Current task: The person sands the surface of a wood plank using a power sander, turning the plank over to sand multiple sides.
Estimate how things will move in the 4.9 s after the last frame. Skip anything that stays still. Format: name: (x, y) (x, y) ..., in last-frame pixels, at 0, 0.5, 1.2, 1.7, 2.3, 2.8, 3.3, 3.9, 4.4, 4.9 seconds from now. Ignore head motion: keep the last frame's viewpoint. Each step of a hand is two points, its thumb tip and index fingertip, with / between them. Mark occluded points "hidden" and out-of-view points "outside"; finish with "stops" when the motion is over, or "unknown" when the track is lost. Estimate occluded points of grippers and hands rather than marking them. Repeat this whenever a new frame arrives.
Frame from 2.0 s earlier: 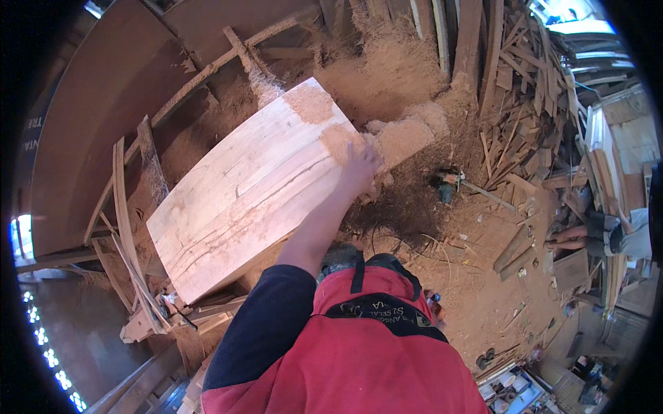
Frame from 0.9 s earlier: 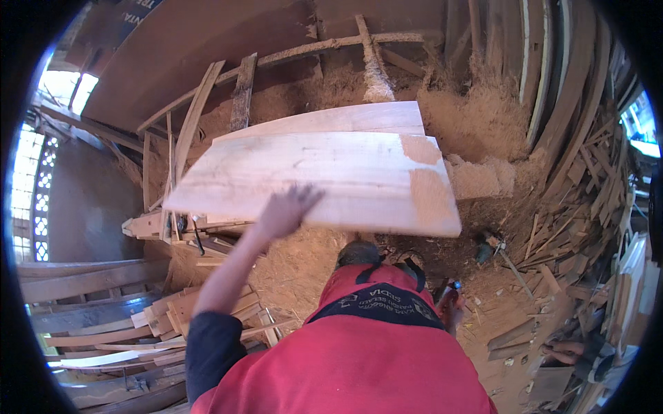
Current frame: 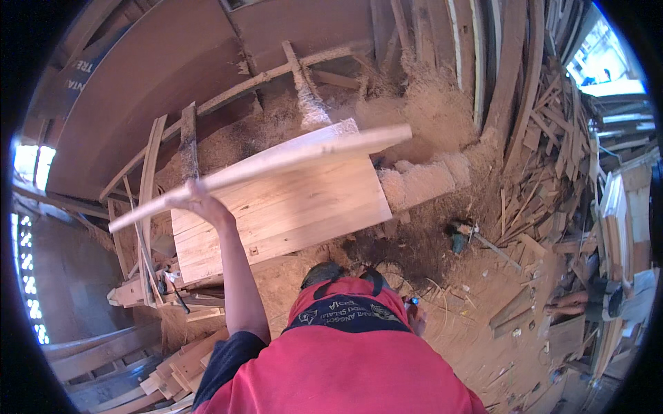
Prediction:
wide pale wood plank with dark grain streaks: (264, 166) (258, 192) (261, 193) (279, 205) (288, 253) (261, 234) (267, 231) (285, 211) (279, 213) (279, 213)
orange handheld power planer/sander: (412, 313) (414, 306) (411, 318) (421, 306) (441, 308) (433, 301) (424, 315) (433, 323) (377, 319) (340, 287)
left hand: (193, 177)/(169, 202) (195, 215)/(176, 235) (197, 216)/(177, 236) (181, 255)/(186, 251) (239, 309)/(255, 303) (293, 278)/(303, 273) (244, 332)/(247, 342) (293, 307)/(289, 308) (361, 335)/(370, 319) (327, 306)/(340, 291)
right hand: (406, 315)/(419, 309) (412, 302)/(423, 298) (409, 312)/(421, 310) (420, 306)/(427, 299) (440, 317)/(450, 309) (428, 299)/(439, 292) (424, 314)/(436, 305) (444, 320)/(443, 324) (392, 322)/(387, 320) (343, 317)/(346, 298)

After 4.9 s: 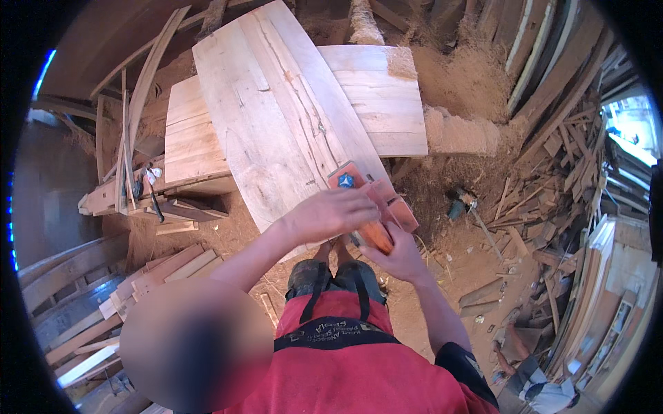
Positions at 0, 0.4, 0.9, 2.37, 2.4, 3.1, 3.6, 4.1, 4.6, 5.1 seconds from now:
orange handheld power planer/sander: (371, 209) (373, 222) (324, 124) (338, 131) (335, 123) (276, 26) (260, 13) (326, 123) (371, 230) (320, 132)
left hand: (350, 229)/(376, 213) (252, 132)/(233, 125) (254, 136)/(234, 128) (253, 135)/(233, 127) (253, 135)/(233, 127) (255, 138)/(235, 130) (255, 145)/(235, 136) (255, 135)/(235, 127) unknown
right hand: (369, 247)/(373, 225) (380, 258)/(384, 250) (328, 145)/(333, 138) (344, 153)/(350, 146) (340, 144)/(346, 138) (272, 20)/(280, 21) (244, 0)/(263, 5) (335, 142)/(335, 122) (376, 267)/(382, 262) (323, 153)/(330, 148)

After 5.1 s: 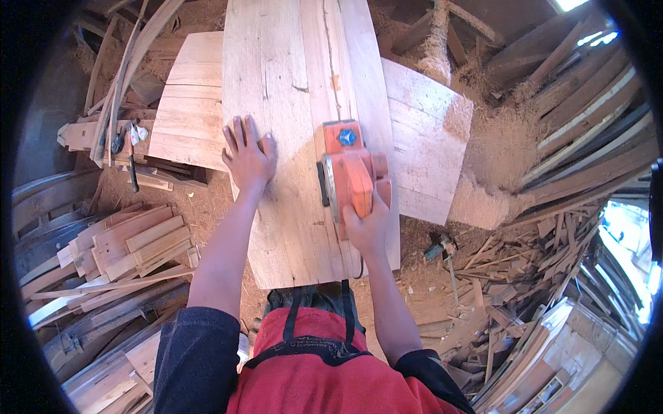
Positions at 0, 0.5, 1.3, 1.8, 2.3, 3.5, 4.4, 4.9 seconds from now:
wide pale wood plank with dark grain streaks: (309, 114) (309, 114) (309, 114) (309, 114) (309, 114) (324, 117) (313, 116) (311, 117)
orange handheld power planer/sander: (351, 174) (337, 60) outside (341, 129) (320, 283) (277, 212) (256, 37) outside
left hand: (267, 136)/(246, 118) (270, 138)/(249, 119) (273, 144)/(252, 122) (266, 141)/(251, 124) (236, 240)/(255, 242) (263, 261)/(264, 253) (266, 272)/(267, 256) (270, 279)/(274, 265)
right hand: (347, 203)/(355, 197) (333, 62)/(339, 62) outside (350, 147)/(354, 144) (323, 312)/(331, 303) (273, 232)/(283, 233) (252, 32)/(264, 38) outside

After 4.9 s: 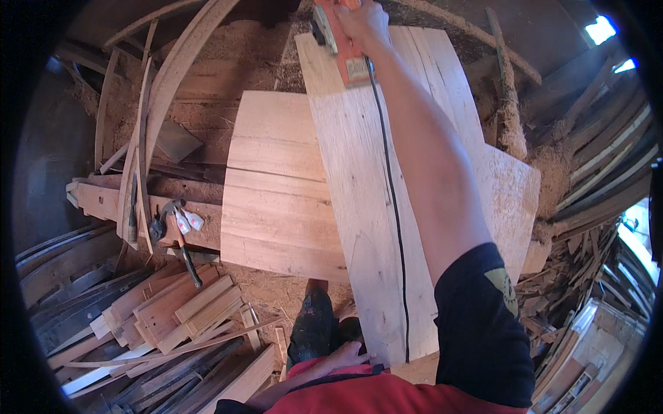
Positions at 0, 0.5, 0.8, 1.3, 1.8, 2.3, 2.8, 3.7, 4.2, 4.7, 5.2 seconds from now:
wide pale wood plank with dark grain streaks: (399, 191) (413, 212) (407, 224) (400, 217) (394, 205) (387, 189) (381, 179) (401, 222) (472, 317) (503, 326) (439, 292)
orange handheld power planer/sander: (342, 31) (430, 295) (434, 365) (445, 333) (452, 228) (424, 90) (394, 20) (440, 402) (380, 397) (383, 392) (396, 388)
left hand: (373, 354)/(371, 338) (369, 343)/(370, 329) (368, 308)/(364, 301) (365, 305)/(361, 301) (364, 314)/(359, 305) (362, 324)/(358, 317) (363, 327)/(356, 318) (363, 286)/(362, 273) (468, 369)/(463, 353) (516, 370)/(506, 346) (412, 343)/(410, 312)
right hand: (339, 7)/(358, 2) (439, 319)/(446, 307) (432, 389)/(437, 382) (443, 355)/(449, 348) (451, 247)/(453, 244) (424, 86)/(427, 90) outside/(392, 8) (456, 404)/(450, 398) (393, 398)/(387, 397) (395, 394)/(391, 391) (410, 389)/(402, 387)

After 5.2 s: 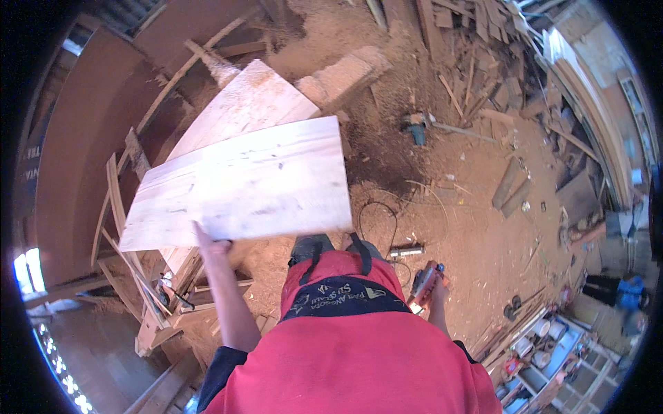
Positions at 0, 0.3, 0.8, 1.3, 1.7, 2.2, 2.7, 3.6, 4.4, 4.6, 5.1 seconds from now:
wide pale wood plank with dark grain streaks: (243, 184) (239, 184) (227, 158) (231, 153) (241, 156) (233, 165) stops
orange handheld power planer/sander: (426, 285) (436, 274) (432, 255) (399, 218) (399, 206) (328, 106) (296, 88) (315, 102) (317, 103) (321, 107) (259, 58)
left hand: (188, 218)/(208, 209) (216, 221)/(230, 206) (257, 173)/(269, 174) (208, 114)/(195, 114) (215, 125)/(202, 124) (321, 121)/(328, 93) (302, 91)/(306, 76) (256, 162)/(225, 143) stops
right hand: (438, 274)/(434, 280) (446, 265)/(444, 267) (441, 250)/(440, 253) (424, 207)/(414, 213) (429, 200)/(416, 202) (337, 110)/(340, 121) (315, 95)/(310, 86) (325, 113)/(332, 111) (327, 117)/(327, 104) (332, 123)/(337, 120) (253, 62)/(259, 59)

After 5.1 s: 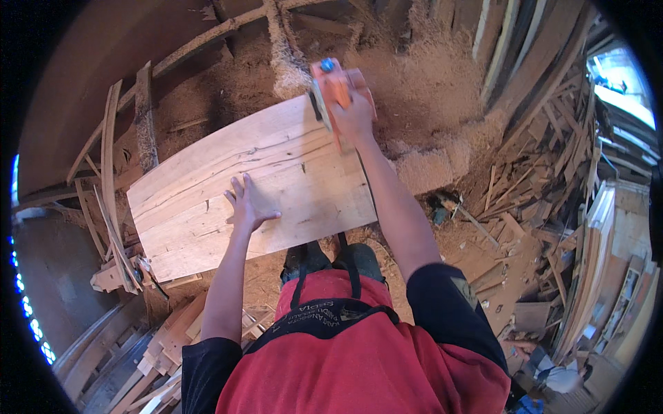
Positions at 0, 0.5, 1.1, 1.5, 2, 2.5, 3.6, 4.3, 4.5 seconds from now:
orange handheld power planer/sander: (340, 98) (365, 232) (320, 103) (355, 231) (301, 130) (341, 233) (327, 241) (258, 120) (278, 182)
left hand: (275, 218)/(244, 175) (278, 219)/(244, 176) (281, 215)/(245, 173) (279, 215)/(245, 173) (282, 220)/(247, 178) (238, 229)/(208, 197) (239, 230)/(199, 209) (241, 226)/(201, 204) (239, 231)/(200, 206)
right hand: (331, 103)/(340, 98) (363, 264)/(367, 252) (312, 105)/(320, 101) (361, 264)/(363, 256) (298, 142)/(304, 131) (346, 266)/(350, 260) (334, 275)/(337, 268) (255, 127)/(261, 124) (279, 198)/(282, 189)

